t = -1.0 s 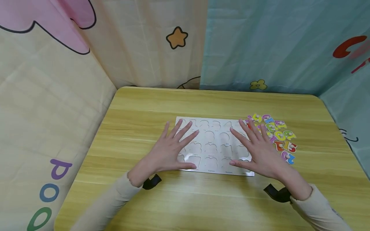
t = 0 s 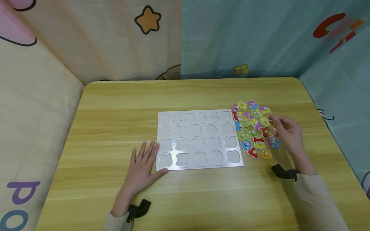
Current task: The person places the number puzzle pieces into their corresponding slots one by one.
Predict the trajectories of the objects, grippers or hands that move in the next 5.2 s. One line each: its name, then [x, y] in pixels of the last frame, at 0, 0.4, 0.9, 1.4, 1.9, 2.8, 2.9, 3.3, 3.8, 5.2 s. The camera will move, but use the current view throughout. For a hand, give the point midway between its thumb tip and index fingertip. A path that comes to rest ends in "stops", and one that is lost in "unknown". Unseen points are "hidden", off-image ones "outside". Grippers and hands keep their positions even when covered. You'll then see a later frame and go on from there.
pink number 0 puzzle piece: [247, 116] [247, 116] [247, 116] [247, 116] [249, 113] [254, 109] [252, 106] [186, 123] [163, 119] [164, 119]
right hand: [272, 118] [270, 115] [277, 126] [260, 124] [246, 116] [252, 109] [246, 107] [185, 122] [161, 118] [165, 119]

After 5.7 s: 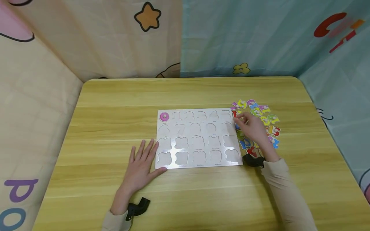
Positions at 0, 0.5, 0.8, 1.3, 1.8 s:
orange number 1 puzzle piece: hidden hidden hidden [260, 127] [203, 115]
right hand: [233, 119] [266, 133] [267, 134] [264, 128] [201, 120]

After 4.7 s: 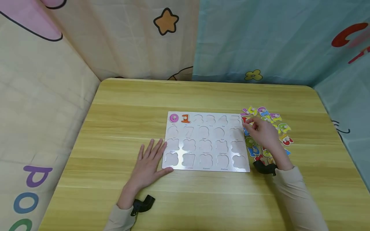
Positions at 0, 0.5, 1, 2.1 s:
right hand: [245, 125] [263, 123] [284, 124] [268, 148]

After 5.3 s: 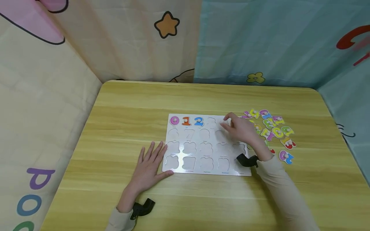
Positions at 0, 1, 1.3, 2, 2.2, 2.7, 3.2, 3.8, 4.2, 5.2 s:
green number 3 puzzle piece: hidden [261, 143] [261, 143] [261, 143] [261, 143] [261, 143] [261, 143] [261, 143] [260, 143] [211, 122]

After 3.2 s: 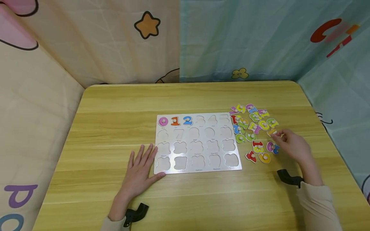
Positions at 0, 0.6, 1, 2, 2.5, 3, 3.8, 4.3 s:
green number 3 puzzle piece: [250, 137] [250, 137] [249, 137] [200, 120] stops
right hand: [275, 137] [255, 138] [252, 137] [200, 121] [198, 120] [200, 121] [239, 120] [261, 121]

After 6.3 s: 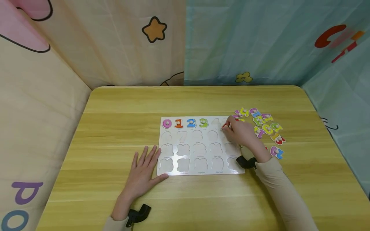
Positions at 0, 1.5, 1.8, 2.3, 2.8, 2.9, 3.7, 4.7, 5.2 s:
red number 4 puzzle piece: [226, 124] [215, 123] stops
yellow number 5 puzzle piece: [245, 112] [245, 112] [245, 112] [245, 112] [245, 112] [245, 112] [245, 112] [243, 111] [235, 119]
right hand: [225, 129] [215, 124] [215, 124] [224, 126] [239, 134] [242, 136] [250, 129] [245, 110] [238, 119]

